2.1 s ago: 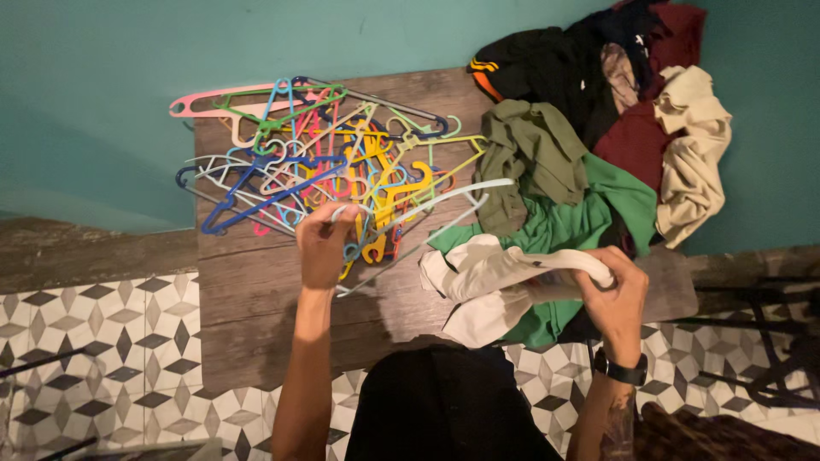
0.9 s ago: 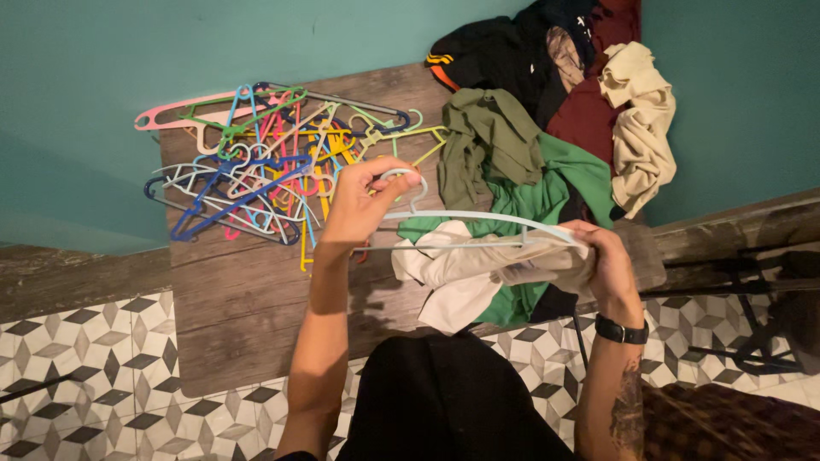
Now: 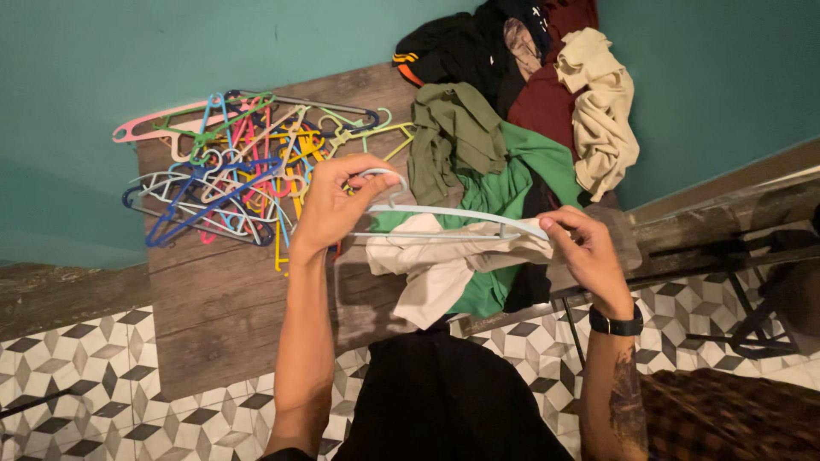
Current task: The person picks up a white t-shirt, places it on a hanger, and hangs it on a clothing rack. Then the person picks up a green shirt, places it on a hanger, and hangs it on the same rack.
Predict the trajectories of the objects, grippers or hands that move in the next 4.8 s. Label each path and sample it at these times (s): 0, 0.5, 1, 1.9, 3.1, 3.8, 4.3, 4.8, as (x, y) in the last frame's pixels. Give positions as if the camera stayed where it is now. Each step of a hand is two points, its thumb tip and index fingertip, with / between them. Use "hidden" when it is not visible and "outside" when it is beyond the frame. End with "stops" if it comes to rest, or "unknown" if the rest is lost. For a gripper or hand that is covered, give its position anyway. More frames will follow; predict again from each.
pale blue plastic hanger: (410, 218) (415, 217) (431, 216) (423, 208) (548, 196) (557, 174) (592, 169) (535, 199)
white printed t-shirt: (448, 262) (437, 261) (454, 268) (459, 293) (494, 263) (493, 255) (490, 250) (476, 257)
left hand: (393, 181)/(396, 177) (407, 188)/(412, 186) (436, 198)/(440, 195) (526, 242)/(538, 220) (498, 233)/(503, 233) (470, 211)/(462, 196) (445, 177)/(443, 170) (462, 189)/(466, 181)
right hand: (543, 223)/(537, 223) (541, 223)/(535, 221) (540, 225)/(537, 225) (516, 245)/(515, 222) (574, 227)/(576, 217) (568, 231)/(573, 216) (581, 220)/(591, 194) (545, 240)/(543, 227)

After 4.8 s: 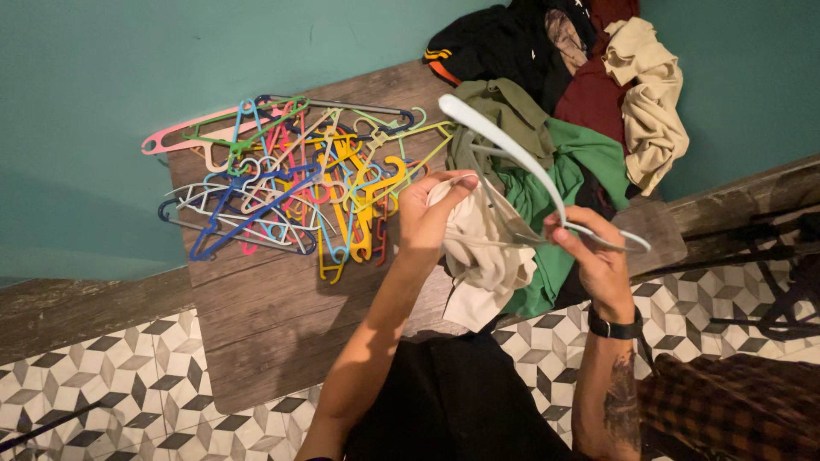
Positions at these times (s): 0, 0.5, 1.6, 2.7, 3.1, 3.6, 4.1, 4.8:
pale blue plastic hanger: (545, 192) (537, 210) (509, 223) (511, 233) (500, 233) (496, 244) (493, 237) (529, 195)
white printed t-shirt: (487, 254) (478, 256) (476, 253) (472, 252) (468, 253) (470, 258) (460, 257) (486, 232)
left hand: (470, 185)/(474, 178) (469, 188)/(476, 181) (410, 177)/(419, 168) (403, 190)/(399, 181) (427, 200)/(427, 190) (416, 194)/(415, 190) (424, 204)/(420, 198) (428, 195)/(439, 168)
right hand: (557, 233)/(554, 220) (541, 240)/(531, 237) (532, 235)/(527, 240) (525, 248)/(533, 244) (507, 245)/(514, 240) (503, 254)/(510, 249) (495, 243)/(507, 238) (536, 202)/(548, 193)

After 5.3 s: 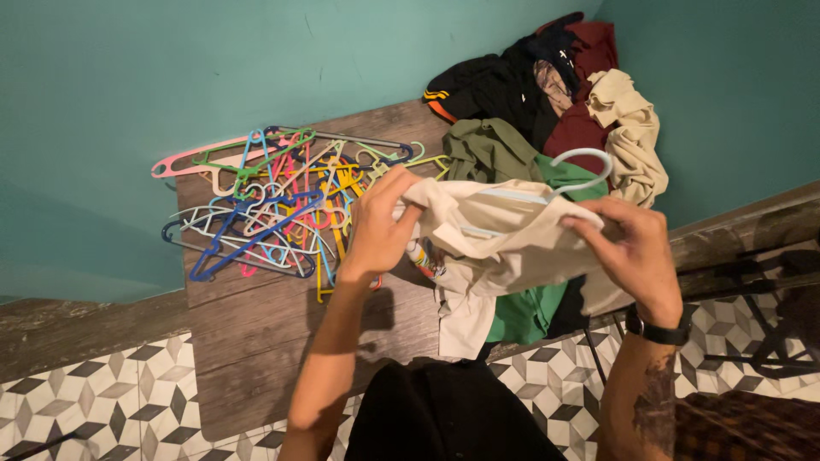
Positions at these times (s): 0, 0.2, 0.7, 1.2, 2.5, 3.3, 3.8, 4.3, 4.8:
pale blue plastic hanger: (545, 200) (579, 174) (613, 147) (595, 160) (561, 167) (562, 162) (569, 163) (561, 173) (549, 167)
white printed t-shirt: (502, 254) (507, 240) (504, 236) (503, 235) (498, 239) (503, 245) (500, 239) (501, 245) (481, 244)
left hand: (423, 204)/(422, 188) (425, 187)/(416, 158) (395, 175)/(396, 162) (388, 145)/(396, 133) (464, 158)/(459, 148) (454, 166)/(452, 132) (435, 138)/(438, 129) (443, 138)/(447, 129) (477, 154)/(477, 141)
right hand: (569, 221)/(568, 206) (615, 191)/(617, 172) (648, 176)/(650, 173) (629, 183)/(639, 171) (620, 179)/(625, 178) (603, 179)/(603, 161) (607, 184)/(604, 158) (595, 181)/(595, 161) (578, 174)/(582, 155)

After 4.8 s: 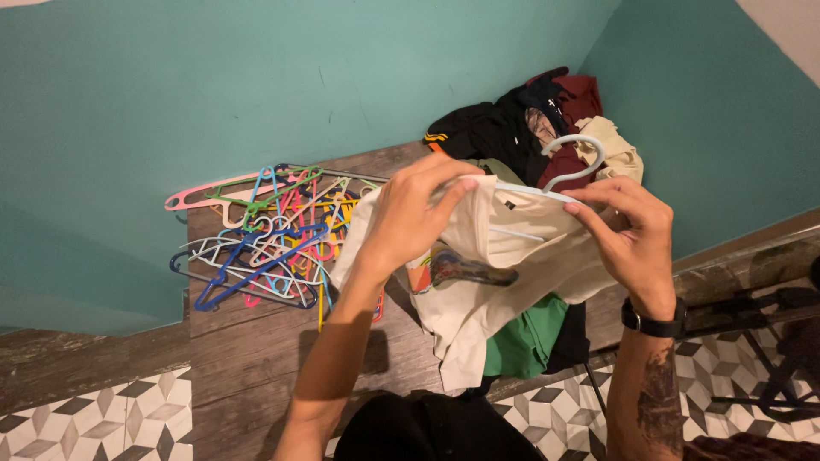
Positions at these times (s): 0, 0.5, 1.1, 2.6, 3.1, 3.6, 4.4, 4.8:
pale blue plastic hanger: (541, 199) (520, 187) (510, 183) (606, 149) (580, 161) (566, 182) (531, 195) (508, 196)
white printed t-shirt: (480, 271) (481, 268) (477, 267) (495, 246) (496, 253) (493, 265) (474, 264) (466, 265)
left hand: (474, 187)/(473, 176) (450, 182)/(447, 167) (444, 181)/(438, 166) (374, 177)/(368, 166) (417, 147)/(412, 117) (451, 162)/(442, 153) (460, 173)/(466, 167) (457, 172)/(455, 165)
right hand: (569, 205)/(571, 187) (613, 187)/(626, 168) (613, 202)/(616, 192) (655, 176)/(659, 173) (628, 188)/(635, 182) (602, 197)/(615, 178) (550, 200)/(552, 184) (544, 197)/(553, 173)

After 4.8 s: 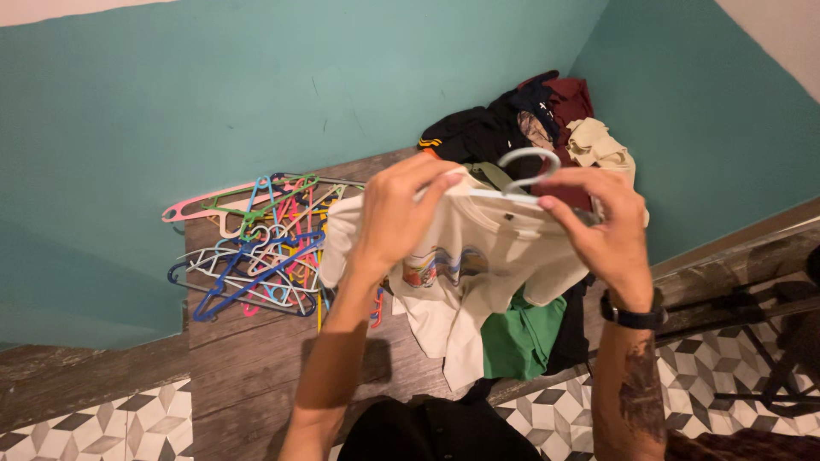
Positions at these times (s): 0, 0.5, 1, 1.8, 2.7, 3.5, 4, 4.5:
pale blue plastic hanger: (505, 200) (478, 183) (461, 182) (450, 181) (459, 185) (562, 154) outside outside
white printed t-shirt: (464, 269) (469, 269) (466, 267) (464, 266) (463, 267) (508, 256) (651, 234) (779, 264)
left hand: (453, 176)/(451, 169) (432, 174)/(432, 165) (430, 181)/(436, 160) (420, 180)/(425, 158) (431, 187)/(435, 167) (425, 183)/(417, 151) (433, 174)/(434, 162) (427, 161)/(434, 156)
right hand: (542, 200)/(550, 176) (587, 193)/(585, 185) (586, 205)/(589, 188) (593, 205)/(594, 189) (569, 179)/(572, 172) (643, 172)/(658, 160) outside outside

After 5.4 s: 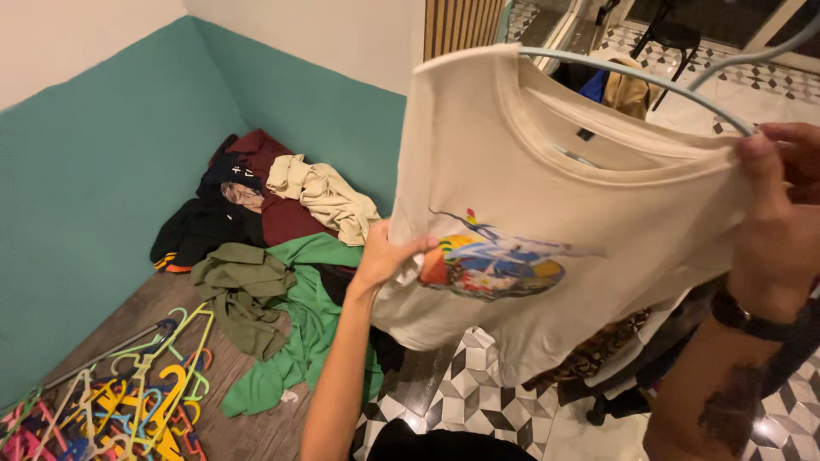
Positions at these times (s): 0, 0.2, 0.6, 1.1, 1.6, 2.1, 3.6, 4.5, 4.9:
pale blue plastic hanger: (673, 92) (739, 90) (716, 156) (648, 225) (699, 256) (616, 273) (557, 250) (574, 272) (630, 275)
white printed t-shirt: (538, 230) (569, 229) (569, 248) (562, 301) (575, 309) (568, 329) (537, 325) (536, 327) (548, 329)
left hand: (433, 242)/(427, 230) (412, 262)/(416, 252) (370, 232)/(355, 220) (476, 197)/(468, 176) (423, 211)/(416, 192) (520, 233)/(511, 210) (457, 218)/(457, 212) (474, 240)/(476, 233) (446, 254)/(445, 253)
right hand: (750, 146)/(769, 133) (785, 165)/(795, 156) (787, 213)/(811, 212) (712, 272)/(727, 269) (760, 315)/(777, 312) (672, 317)/(687, 307) (668, 341)/(674, 334) (635, 311)/(639, 300) (695, 322)/(695, 320)

